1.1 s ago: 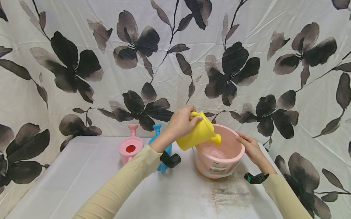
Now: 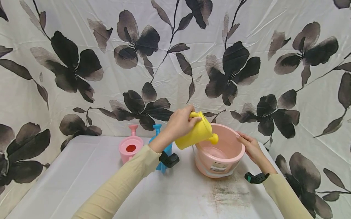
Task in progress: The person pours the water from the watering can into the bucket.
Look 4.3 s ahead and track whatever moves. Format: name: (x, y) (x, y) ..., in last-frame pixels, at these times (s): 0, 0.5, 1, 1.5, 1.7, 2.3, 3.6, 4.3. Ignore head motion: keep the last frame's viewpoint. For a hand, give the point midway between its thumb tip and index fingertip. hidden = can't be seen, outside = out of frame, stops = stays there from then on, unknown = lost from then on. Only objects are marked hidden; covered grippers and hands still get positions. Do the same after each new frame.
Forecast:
left hand: (192, 118) (193, 118) (195, 118) (196, 118) (195, 118) (195, 119) (199, 119) (200, 119)

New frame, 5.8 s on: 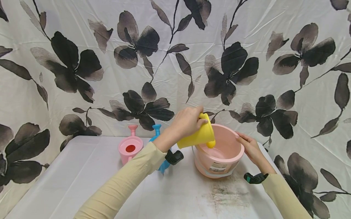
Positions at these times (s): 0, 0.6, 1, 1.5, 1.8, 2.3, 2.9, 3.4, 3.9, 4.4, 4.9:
yellow watering can: (197, 133) (197, 133) (195, 133) (193, 133) (191, 133) (189, 131) (184, 134) (175, 134) (164, 132) (133, 133) (105, 132)
left hand: (198, 119) (197, 119) (195, 119) (188, 120) (185, 119) (179, 119) (166, 126) (157, 128) (144, 129) (113, 135) (83, 136)

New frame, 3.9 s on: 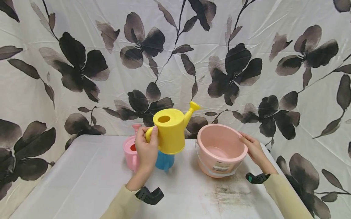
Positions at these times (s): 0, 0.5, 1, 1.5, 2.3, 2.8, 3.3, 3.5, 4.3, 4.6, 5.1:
yellow watering can: (169, 131) (139, 132) (111, 131) (102, 137) (104, 148) (104, 151) (103, 153) stops
left hand: (150, 128) (119, 133) (90, 135) (85, 139) (88, 147) (89, 152) (88, 156) (87, 157) (102, 154) (118, 154) (130, 156)

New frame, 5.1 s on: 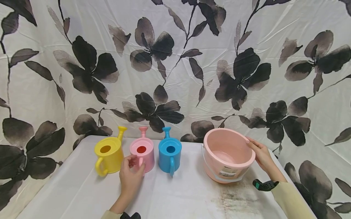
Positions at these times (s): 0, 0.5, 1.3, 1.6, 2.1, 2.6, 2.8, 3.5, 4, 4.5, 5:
pink watering can: (142, 155) (142, 155) (139, 157) (139, 156) (138, 156) (135, 154) (134, 153) (141, 147) (155, 145) (172, 145) (185, 143)
left hand: (136, 158) (134, 159) (126, 159) (126, 157) (125, 156) (120, 153) (119, 151) (123, 143) (138, 140) (156, 139) (170, 136)

